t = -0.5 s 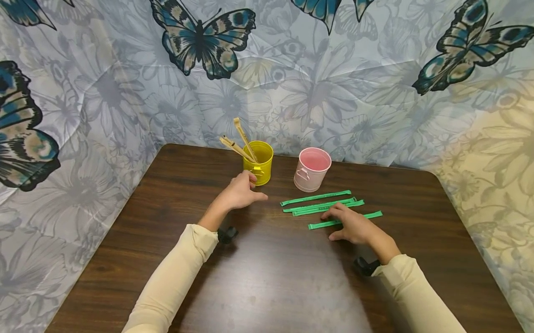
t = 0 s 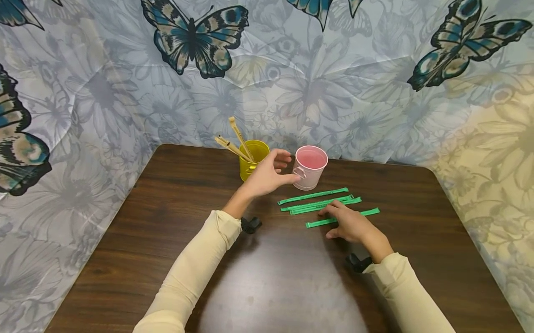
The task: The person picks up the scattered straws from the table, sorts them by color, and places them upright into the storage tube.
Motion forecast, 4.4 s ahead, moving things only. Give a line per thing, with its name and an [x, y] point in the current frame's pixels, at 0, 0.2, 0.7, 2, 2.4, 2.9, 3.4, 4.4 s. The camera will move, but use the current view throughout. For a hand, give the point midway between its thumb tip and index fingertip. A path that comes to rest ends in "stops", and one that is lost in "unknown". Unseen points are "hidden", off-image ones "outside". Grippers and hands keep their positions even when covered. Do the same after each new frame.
green wrapped straw: [343, 218] [343, 218] [343, 218] [343, 218] [343, 218] [344, 221] [335, 212] [334, 154]
left hand: [301, 167] [306, 159] [314, 156] [319, 157] [321, 156] [320, 158] stops
right hand: [330, 226] [329, 226] [330, 227] [331, 228] [330, 227] [332, 229] [338, 215] [338, 147]

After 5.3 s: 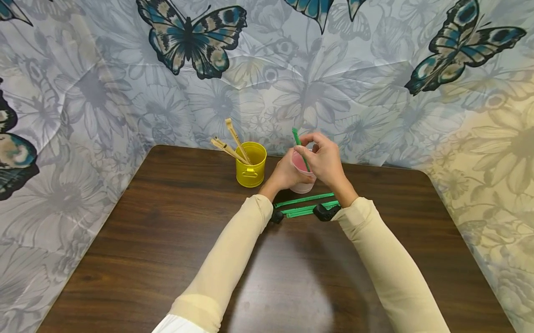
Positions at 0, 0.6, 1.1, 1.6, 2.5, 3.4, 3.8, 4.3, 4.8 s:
green wrapped straw: [312, 207] [312, 207] [312, 207] [312, 207] [319, 211] [323, 205] [331, 197] [329, 168] [321, 143]
right hand: [304, 145] [302, 152] [307, 162] [320, 204] [319, 213] [327, 209] [336, 199] [335, 173] [328, 149]

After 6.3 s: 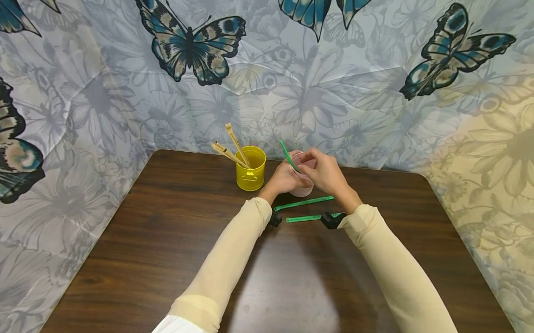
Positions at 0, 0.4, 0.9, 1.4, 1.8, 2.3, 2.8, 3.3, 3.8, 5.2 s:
green wrapped straw: [322, 217] [322, 217] [322, 217] [322, 217] [323, 217] [324, 220] [325, 214] [333, 185] [327, 154] [305, 160]
right hand: [307, 164] [315, 178] [320, 208] [319, 215] [318, 220] [320, 223] [324, 213] [335, 182] [334, 152] [310, 156]

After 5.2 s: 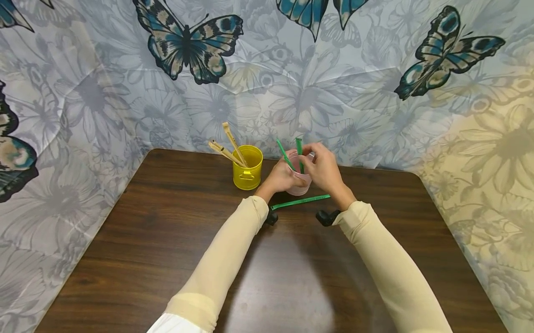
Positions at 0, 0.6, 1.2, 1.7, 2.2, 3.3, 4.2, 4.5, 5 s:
green wrapped straw: [301, 159] [290, 164] stops
green wrapped straw: [306, 200] [306, 200] [306, 200] [306, 202] [312, 210] [335, 202] [333, 148] [326, 133] [305, 152]
right hand: [307, 155] [317, 173] [312, 200] [308, 203] [311, 212] [340, 203] [338, 150] [330, 137] [313, 150]

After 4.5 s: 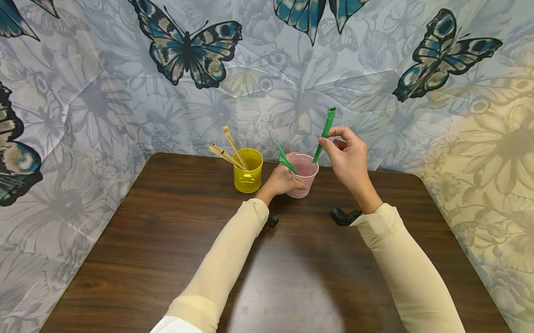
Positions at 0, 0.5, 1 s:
green wrapped straw: [325, 135] [304, 154] [302, 164]
right hand: [329, 139] [312, 152] [309, 163]

